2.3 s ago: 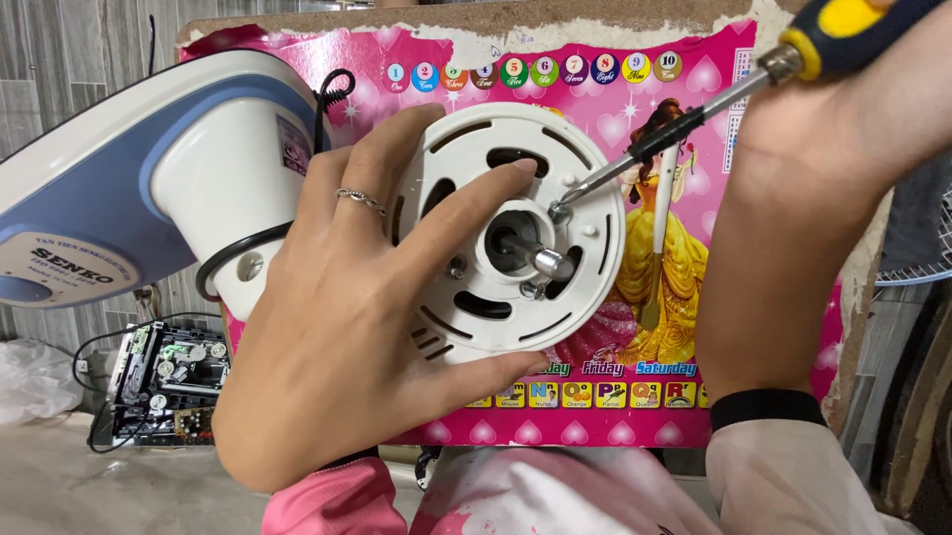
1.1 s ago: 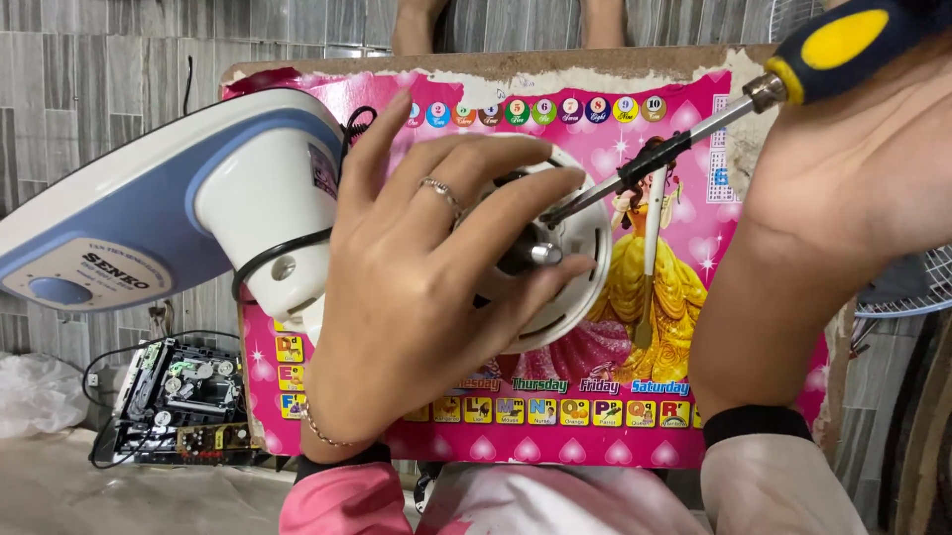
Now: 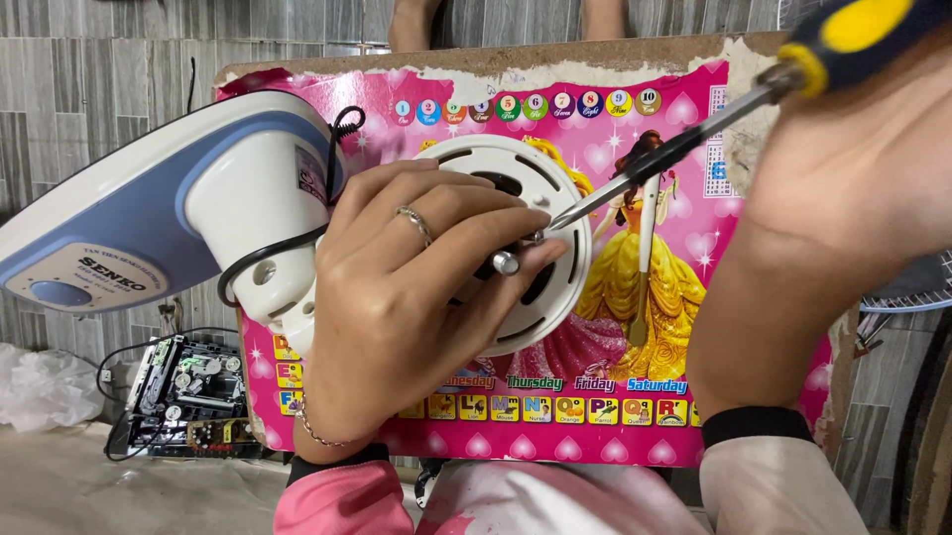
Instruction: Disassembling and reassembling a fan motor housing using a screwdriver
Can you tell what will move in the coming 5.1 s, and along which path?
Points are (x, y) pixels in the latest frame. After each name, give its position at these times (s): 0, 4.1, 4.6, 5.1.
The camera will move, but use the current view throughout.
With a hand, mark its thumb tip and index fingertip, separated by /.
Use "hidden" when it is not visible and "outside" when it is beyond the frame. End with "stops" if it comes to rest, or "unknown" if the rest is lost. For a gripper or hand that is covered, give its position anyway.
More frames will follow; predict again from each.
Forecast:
navy and yellow screwdriver: (781, 77) hidden hidden outside
left hand: (546, 244)/(537, 221) (684, 327)/(677, 107) (890, 287)/(901, 271) unknown

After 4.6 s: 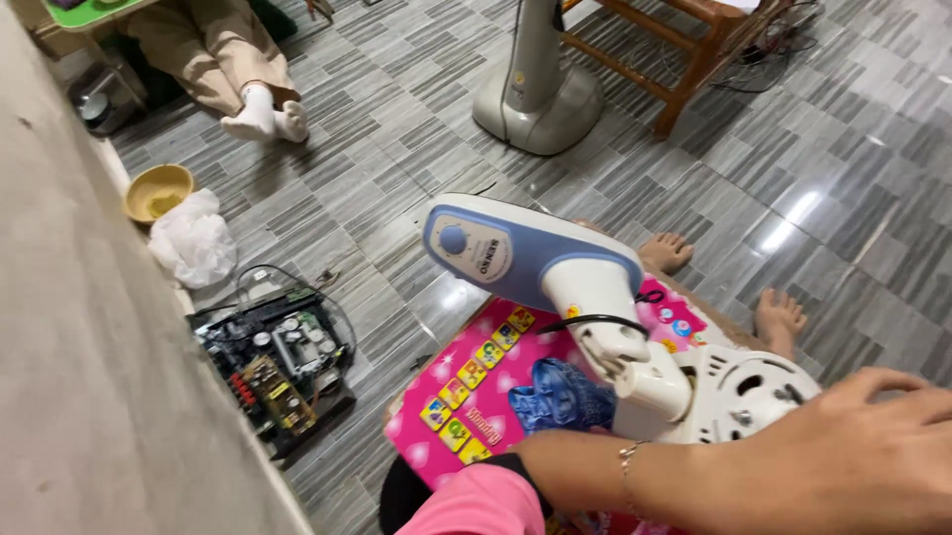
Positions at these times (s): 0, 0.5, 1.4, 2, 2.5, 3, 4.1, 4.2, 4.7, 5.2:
navy and yellow screwdriver: hidden outside outside outside outside outside outside outside (923, 484) outside
left hand: (938, 490)/(945, 482) outside outside (933, 508)/outside (929, 515)/outside (894, 459)/(938, 406) (854, 444)/(915, 408) (852, 456)/(916, 408) (847, 463)/(801, 392) (792, 473)/(794, 395)

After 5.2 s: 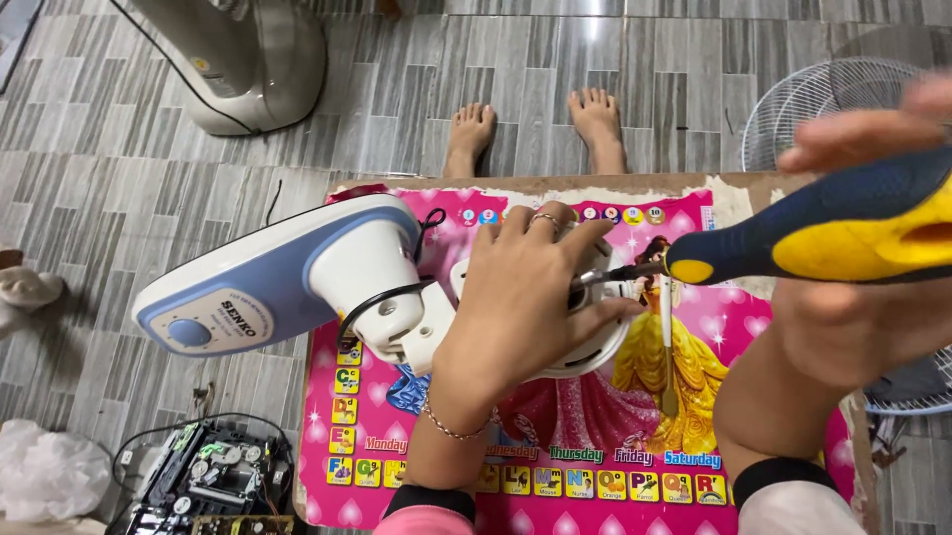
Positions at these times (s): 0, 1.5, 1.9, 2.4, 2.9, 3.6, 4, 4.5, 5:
navy and yellow screwdriver: (781, 241) (789, 236) (784, 239) (783, 240) (783, 240) (787, 246) (785, 247) (778, 262) (781, 261)
left hand: (635, 307)/(599, 227) (633, 286)/(620, 241) (633, 287)/(617, 237) (631, 288)/(616, 233) (633, 287)/(612, 233) (617, 290)/(609, 230) (616, 293)/(610, 229) (643, 302)/(621, 216) (664, 292)/(683, 240)
right hand: (815, 286)/(919, 121) (904, 276)/(914, 166) (904, 274)/(909, 168) (901, 274)/(905, 171) (902, 266)/(920, 164) (856, 289)/(883, 193) (820, 315)/(884, 171) (912, 340)/(871, 202) (910, 332)/(832, 187)

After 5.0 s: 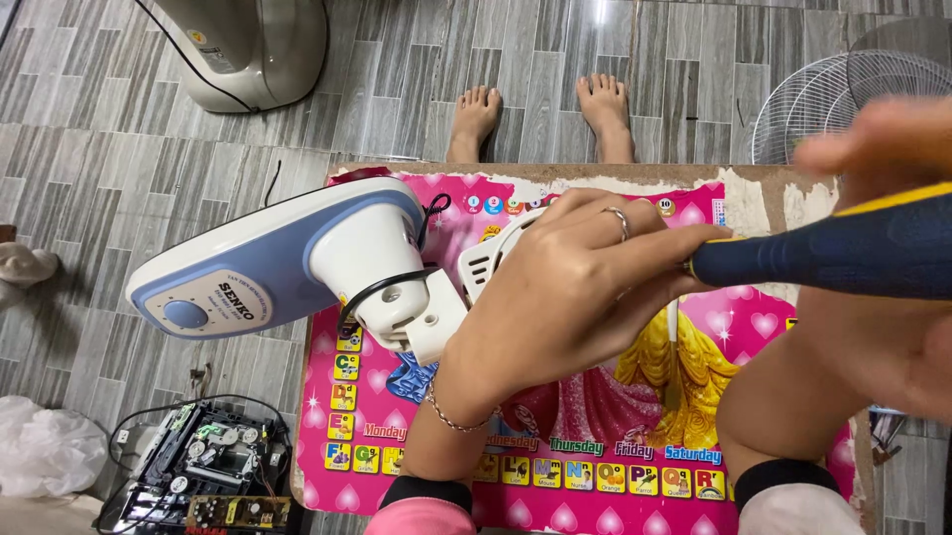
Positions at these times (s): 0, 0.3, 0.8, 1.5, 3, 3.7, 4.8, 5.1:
navy and yellow screwdriver: (811, 256) (817, 259) (826, 247) (842, 249) (836, 234) (827, 278) (807, 257) (799, 271)
left hand: (683, 285)/(708, 230) (715, 303)/(748, 217) (715, 298)/(758, 219) (728, 319)/(756, 215) (716, 336)/(738, 210) (721, 331)/(742, 228) (711, 316)/(738, 175) (698, 331)/(707, 162)
right hand: (950, 334)/(866, 178) (825, 349)/(867, 219) (950, 310)/(908, 144) (786, 307)/(881, 179) (783, 273)/outside (752, 323)/outside (718, 283)/(779, 221) (848, 324)/(941, 182)

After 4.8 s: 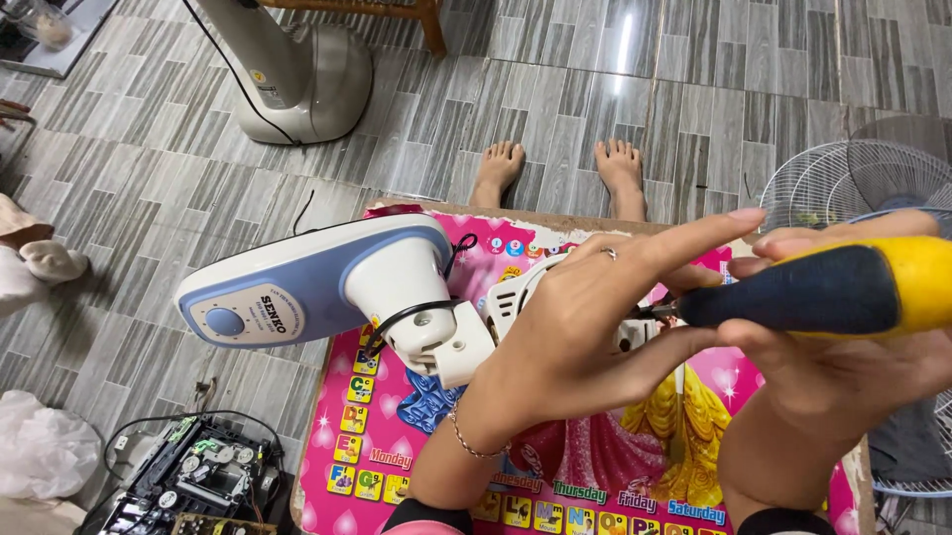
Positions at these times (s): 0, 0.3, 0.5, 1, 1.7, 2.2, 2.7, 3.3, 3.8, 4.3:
navy and yellow screwdriver: (796, 294) (789, 307) (792, 331) (801, 356) (744, 329) (799, 364) (771, 367) (837, 348) (823, 342) (823, 319)
left hand: (716, 339)/(739, 220) (705, 348)/(715, 209) (738, 380)/(754, 249) (730, 363)/(738, 228) (715, 364)/(734, 224) (722, 382)/(758, 251) (739, 402)/(800, 253) (720, 366)/(762, 282) (718, 356)/(754, 303) (727, 350)/(755, 295)
right hand: (722, 317)/(774, 267) (834, 362)/(903, 244) (815, 349)/(810, 276) (872, 489)/(900, 296) (815, 393)/(841, 397) (942, 503)/(831, 353) outside/(902, 488) (947, 455)/(853, 333) (918, 451)/(838, 302) (934, 422)/(848, 283)

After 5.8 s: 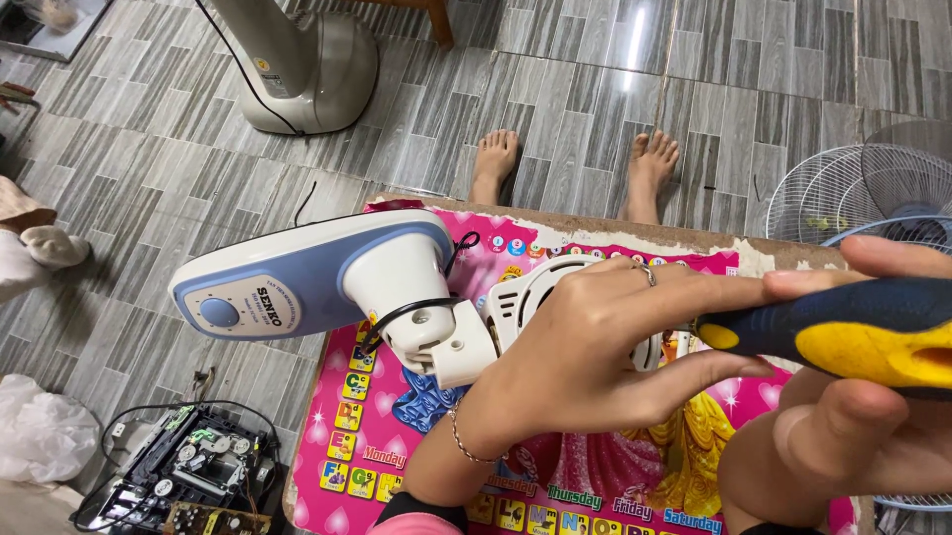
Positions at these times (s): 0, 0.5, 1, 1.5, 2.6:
right hand: (889, 401)/(940, 284) (889, 406)/(930, 281) (899, 413)/(920, 279) (890, 418)/(912, 281) (878, 418)/(893, 272)

